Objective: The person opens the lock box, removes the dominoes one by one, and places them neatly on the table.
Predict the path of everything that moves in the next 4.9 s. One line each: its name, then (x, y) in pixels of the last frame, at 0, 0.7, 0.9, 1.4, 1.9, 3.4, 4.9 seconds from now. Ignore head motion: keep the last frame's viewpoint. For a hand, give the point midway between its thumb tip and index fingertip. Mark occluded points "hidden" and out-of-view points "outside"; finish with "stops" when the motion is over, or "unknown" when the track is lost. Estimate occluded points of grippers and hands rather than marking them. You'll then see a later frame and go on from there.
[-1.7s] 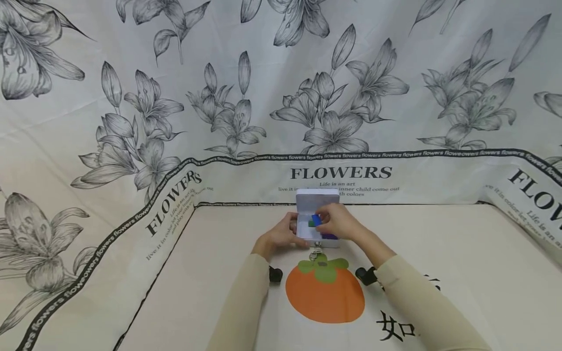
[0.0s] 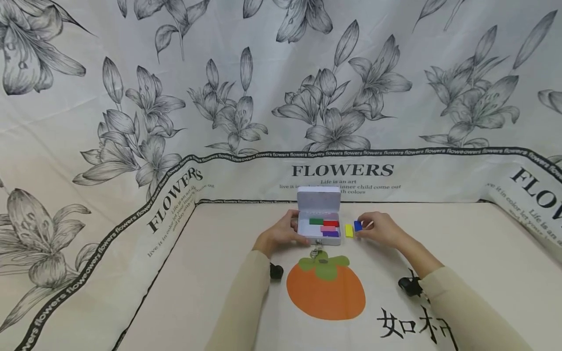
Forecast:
right hand: (363, 228) (365, 231) (365, 231) (364, 231) (365, 229) (327, 223) (318, 224)

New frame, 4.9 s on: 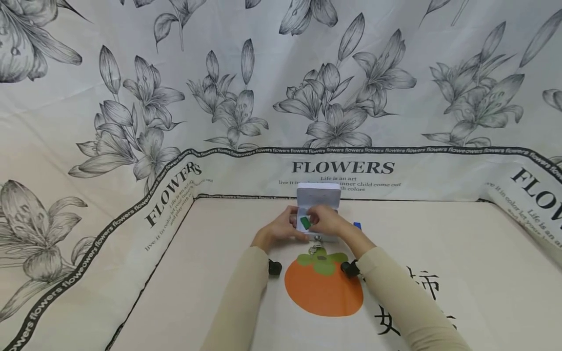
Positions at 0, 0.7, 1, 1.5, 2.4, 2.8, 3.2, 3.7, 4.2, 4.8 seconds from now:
green domino: (306, 222) (304, 223) (303, 222) (302, 221) (303, 217) (309, 214) (319, 214) (330, 218) (343, 217) (361, 220)
right hand: (317, 221) (312, 221) (311, 224) (309, 224) (309, 218) (315, 216) (325, 216) (336, 219) (349, 218) (366, 222)

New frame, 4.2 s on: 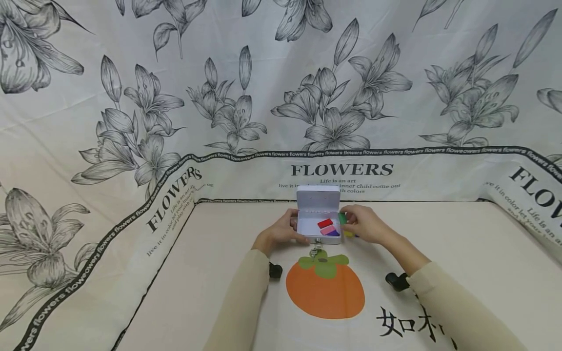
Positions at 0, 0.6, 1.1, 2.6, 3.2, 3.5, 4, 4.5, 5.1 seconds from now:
green domino: (342, 218) (361, 221) (368, 225) (368, 230) hidden hidden hidden hidden hidden
right hand: (349, 219) (365, 223) (372, 227) (374, 227) (359, 222) (348, 221) (337, 221) (334, 224) (331, 223)

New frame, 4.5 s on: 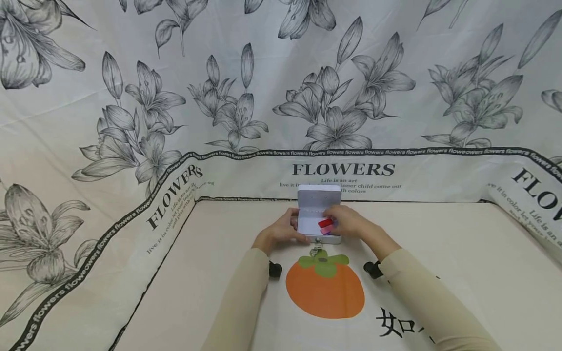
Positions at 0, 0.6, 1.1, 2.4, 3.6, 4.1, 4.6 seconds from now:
purple domino: (328, 233) (324, 232) (322, 232) hidden (313, 228) (308, 225) (305, 226)
right hand: (335, 224) (332, 223) (332, 227) (319, 226) (322, 226) (316, 227) (312, 230)

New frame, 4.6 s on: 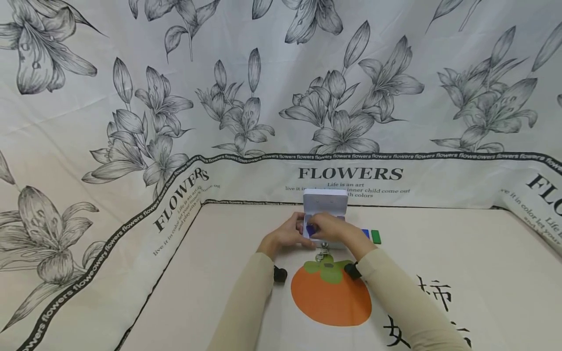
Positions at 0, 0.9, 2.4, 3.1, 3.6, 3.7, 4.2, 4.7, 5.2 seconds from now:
purple domino: (311, 230) (312, 221) (366, 226) (388, 234) stops
right hand: (318, 234) (318, 222) (371, 228) (392, 236) (392, 236) (392, 237) (394, 235) (384, 230) (360, 229)

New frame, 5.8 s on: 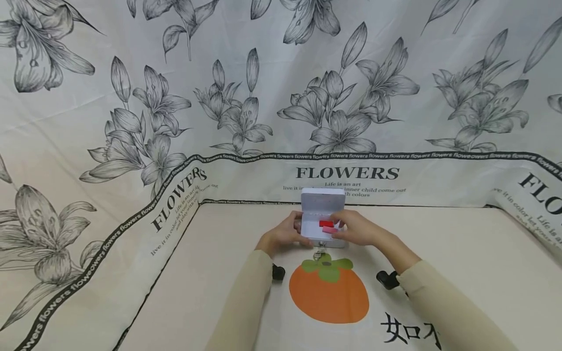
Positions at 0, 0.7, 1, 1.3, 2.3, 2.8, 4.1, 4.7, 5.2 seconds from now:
pink domino: (328, 230) (327, 231) (325, 232) (323, 232) (315, 230) (311, 230) (310, 226) (320, 224) (332, 226)
right hand: (338, 229) (332, 229) (334, 234) (332, 233) (328, 232) (321, 230) (316, 227) (325, 225) (337, 227)

